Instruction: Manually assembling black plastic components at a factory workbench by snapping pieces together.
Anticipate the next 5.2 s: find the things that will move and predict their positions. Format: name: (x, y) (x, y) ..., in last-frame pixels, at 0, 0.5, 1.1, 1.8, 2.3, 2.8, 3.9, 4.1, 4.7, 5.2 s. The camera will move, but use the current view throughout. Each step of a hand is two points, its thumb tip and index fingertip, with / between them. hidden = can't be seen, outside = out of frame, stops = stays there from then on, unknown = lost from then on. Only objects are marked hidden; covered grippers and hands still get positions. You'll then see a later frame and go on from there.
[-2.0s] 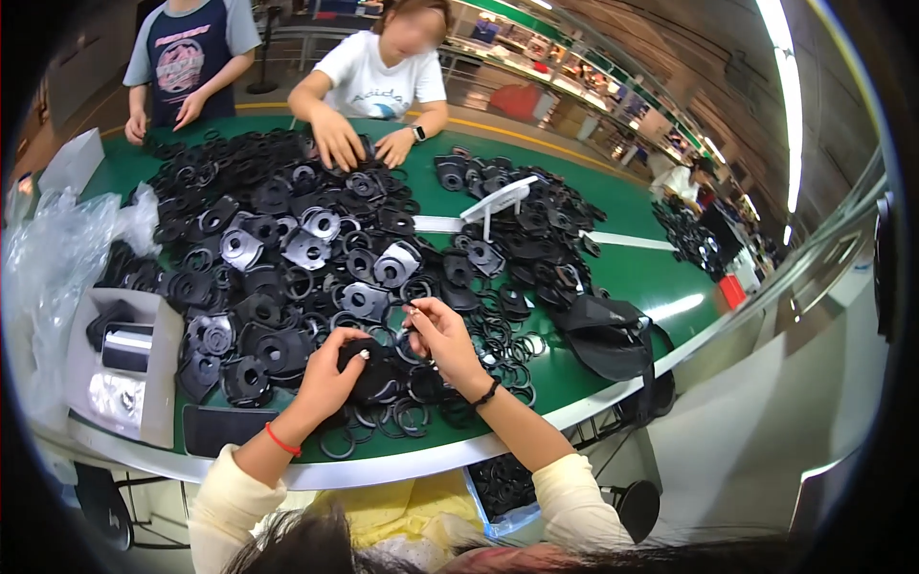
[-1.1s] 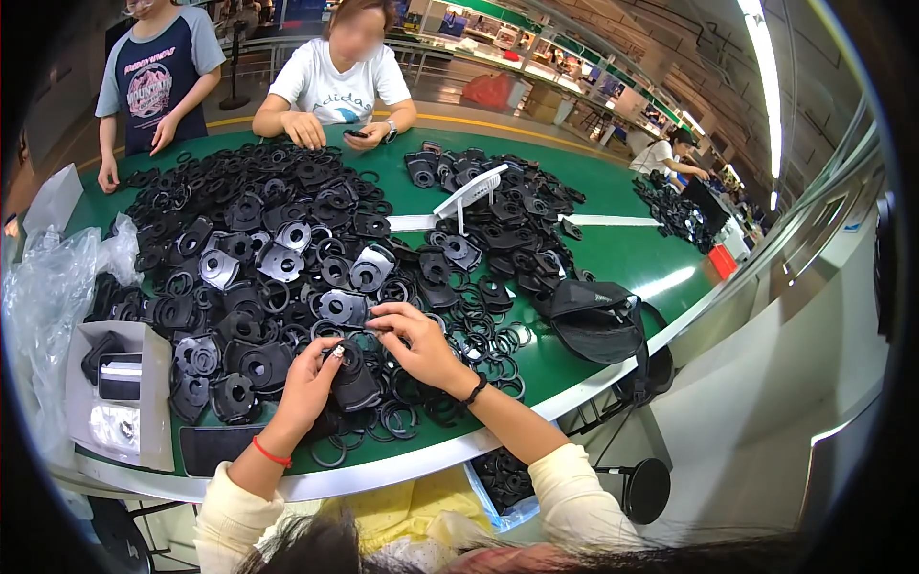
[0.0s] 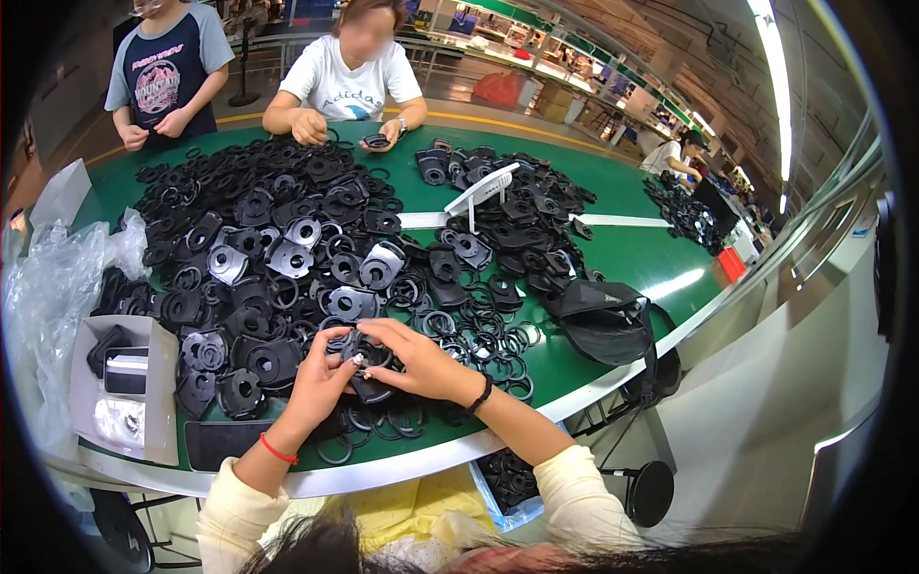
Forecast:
black plastic plate with round hole: (369, 370) (363, 371) (365, 373) (367, 375) (369, 381) (375, 389) (372, 362) (372, 361) (371, 361) (376, 350)
glossy dark ring: (372, 352) (370, 347) (367, 357) (368, 360) (369, 369) (379, 382) hidden hidden hidden hidden
left hand: (355, 363)/(347, 332) (344, 349)/(349, 346) (353, 361)/(362, 342) (351, 356)/(362, 344) (350, 361)/(362, 351) (360, 370)/(359, 331) (369, 369)/(365, 335) (366, 368)/(359, 332) (360, 364)/(355, 326) (356, 356)/(357, 354)
right hand: (373, 373)/(360, 328) (375, 370)/(364, 327) (374, 379)/(365, 339) (367, 379)/(366, 338) (369, 390)/(360, 351) (377, 358)/(379, 355) (379, 350)/(379, 354) (378, 351)/(383, 358) (374, 357)/(387, 364) (381, 344)/(379, 342)

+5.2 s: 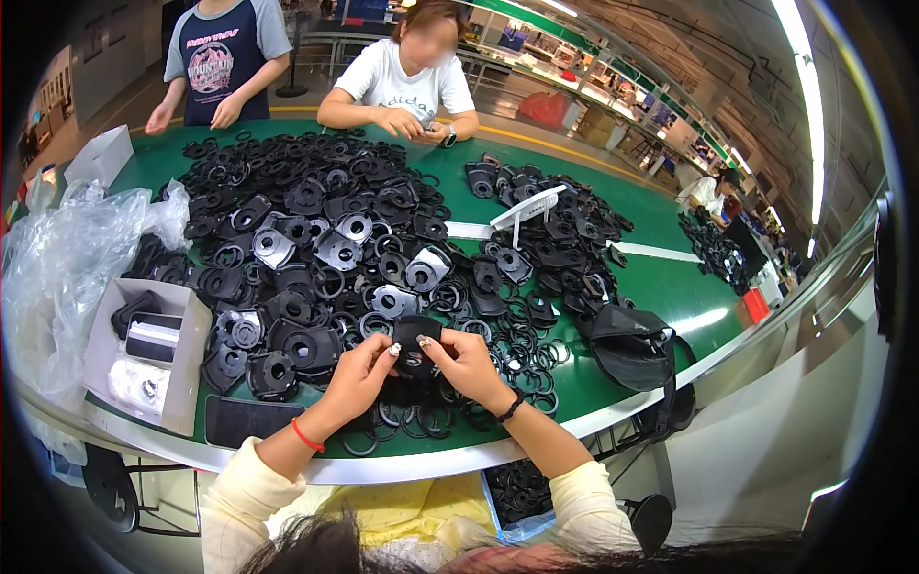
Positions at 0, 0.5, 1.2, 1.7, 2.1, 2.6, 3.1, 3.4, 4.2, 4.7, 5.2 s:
black plastic plate with round hole: hidden hidden hidden hidden (413, 356) (409, 347) (401, 342) (394, 338) (398, 354) stops
black plastic ring: hidden hidden hidden hidden hidden hidden (449, 314) (441, 322) (412, 348) (413, 349) (406, 356)
left hand: (394, 352)/(395, 350) (382, 342)/(386, 344) (400, 357)/(411, 348) (400, 361)/(408, 345) (404, 361)/(400, 328) (399, 359)/(396, 346) (395, 353)/(390, 337) (393, 350)/(385, 329) (403, 366)/(394, 342) stops
right hand: (421, 344)/(418, 342) (408, 367)/(413, 379) (512, 286)/(520, 272) (498, 287)/(505, 285) (445, 333)/(438, 334) (449, 331)/(460, 314) (456, 319)/(461, 308) (451, 325)/(446, 312) (422, 358)/(425, 346) (428, 350)/(424, 341) (424, 360)/(407, 341)

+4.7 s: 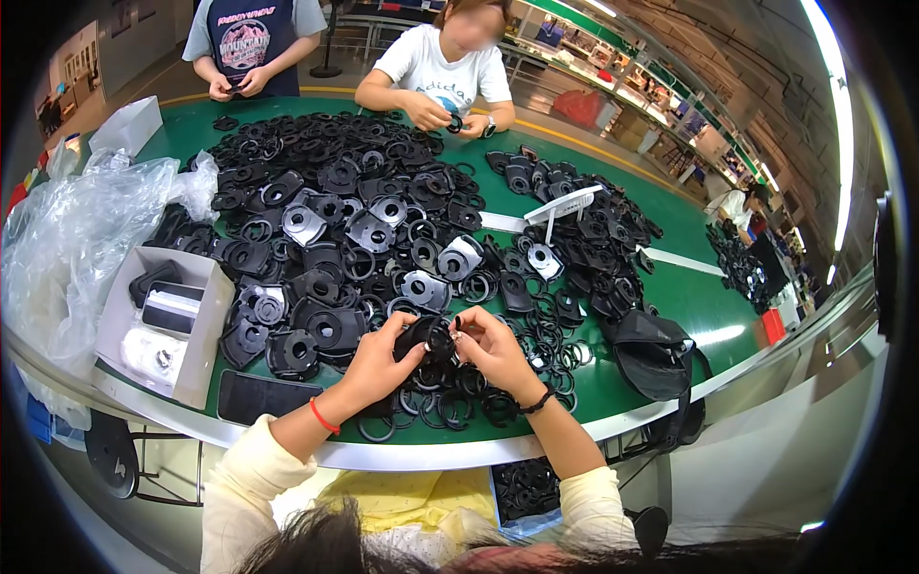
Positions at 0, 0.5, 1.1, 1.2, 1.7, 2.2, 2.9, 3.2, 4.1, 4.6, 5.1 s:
black plastic plate with round hole: (424, 343) (420, 343) (421, 344) (422, 345) (429, 351) (431, 354) (429, 358) (429, 359) (431, 362) stops
glossy dark ring: hidden hidden (461, 324) (455, 321) (439, 332) (441, 341) (435, 345) (435, 346) (437, 350) (437, 360) (434, 364)
left hand: (424, 349)/(416, 324) (424, 350)/(417, 324) (419, 340)/(409, 330) (422, 342)/(411, 331) (420, 341)/(416, 330) (422, 343)/(418, 335) (414, 337)/(409, 339) (419, 337)/(414, 342) (420, 341)/(417, 349) stops
right hand: (454, 340)/(451, 330) (450, 350)/(434, 330) (475, 317)/(468, 303) (468, 323)/(462, 308) (441, 354)/(439, 338) (435, 362)/(436, 319) (425, 367)/(434, 318) (425, 363)/(435, 320) (423, 363)/(437, 325) (444, 340)/(440, 330) (443, 344)/(441, 341)

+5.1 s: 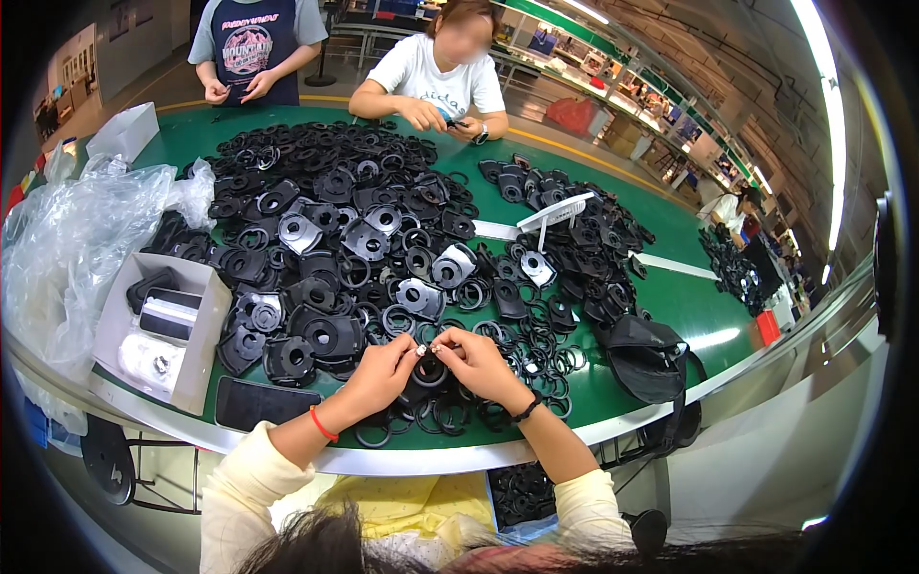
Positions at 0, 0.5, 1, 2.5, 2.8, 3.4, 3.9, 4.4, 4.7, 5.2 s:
black plastic plate with round hole: (424, 375) (424, 370) (421, 333) (437, 340) (431, 346) (439, 338) (435, 341) (483, 303) hidden hidden
left hand: (418, 354)/(411, 356) (413, 345)/(413, 354) (410, 335)/(413, 330) (419, 342)/(423, 347) (410, 337)/(409, 342) (412, 336)/(416, 349) (407, 335)/(410, 346) (411, 337)/(424, 350) (415, 339)/(432, 357) (419, 343)/(430, 360)
right hand: (438, 350)/(436, 348) (437, 350)/(435, 345) (436, 350)/(441, 337) (446, 336)/(438, 334) (432, 355)/(436, 360) (438, 349)/(433, 365) (430, 359)/(431, 377) (490, 312)/(488, 334) (582, 277)/(571, 275) (530, 294)/(546, 285)

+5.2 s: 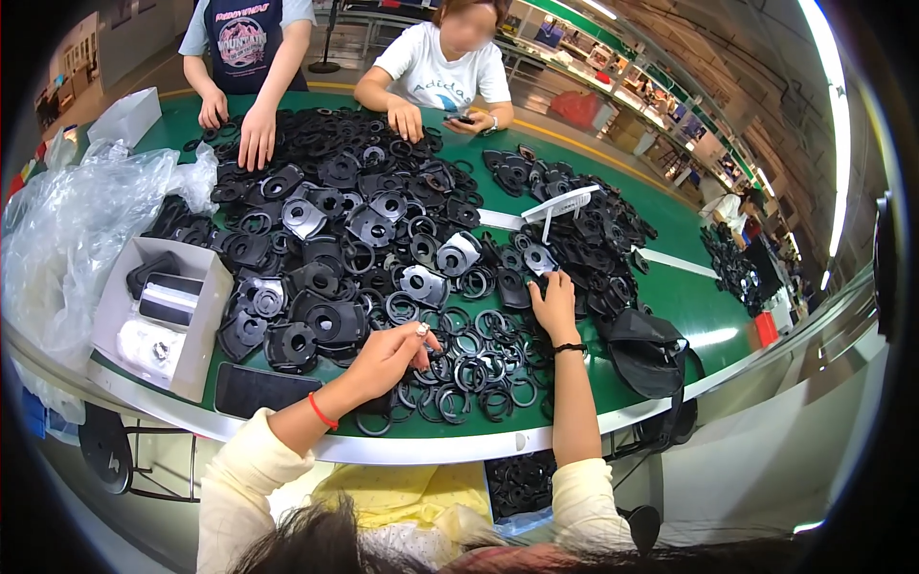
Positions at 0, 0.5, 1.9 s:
black plastic plate with round hole: (540, 260) (533, 269) (427, 346)
right hand: (532, 284)/(548, 276) (534, 274)/(537, 281) (526, 298)/(527, 281)

